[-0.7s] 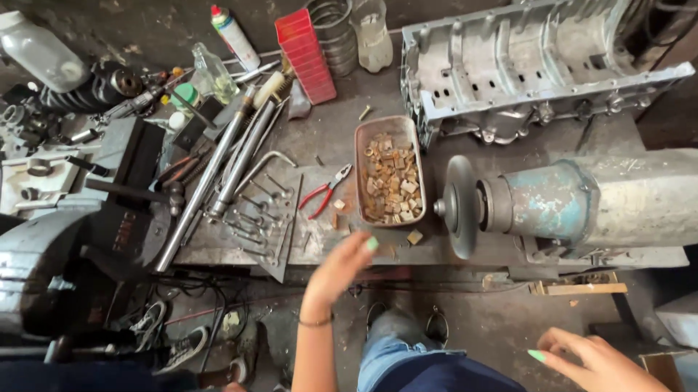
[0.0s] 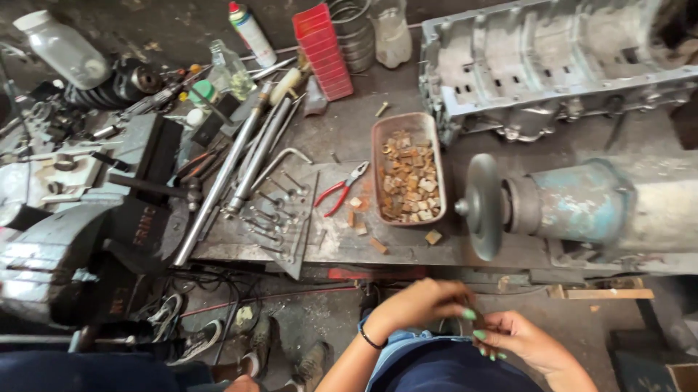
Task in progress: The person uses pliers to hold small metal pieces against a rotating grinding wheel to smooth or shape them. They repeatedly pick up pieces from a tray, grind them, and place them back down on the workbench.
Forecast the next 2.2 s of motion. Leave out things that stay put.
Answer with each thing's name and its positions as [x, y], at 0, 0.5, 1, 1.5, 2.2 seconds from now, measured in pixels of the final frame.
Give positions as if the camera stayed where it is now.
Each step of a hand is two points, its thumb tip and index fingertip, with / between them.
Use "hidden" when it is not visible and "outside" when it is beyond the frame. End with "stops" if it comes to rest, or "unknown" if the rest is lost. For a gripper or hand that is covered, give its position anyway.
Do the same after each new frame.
small rusty metal piece: hidden [484, 275] [481, 274] [496, 287] [473, 268]
left hand: [468, 314]/[472, 304] [450, 310]/[452, 302] [450, 293]/[445, 297] [467, 290]/[474, 288] [471, 286]/[467, 285]
right hand: [477, 337]/[477, 344] [482, 290]/[470, 291] [477, 284]/[471, 291] [489, 300]/[480, 293] [467, 285]/[461, 278]

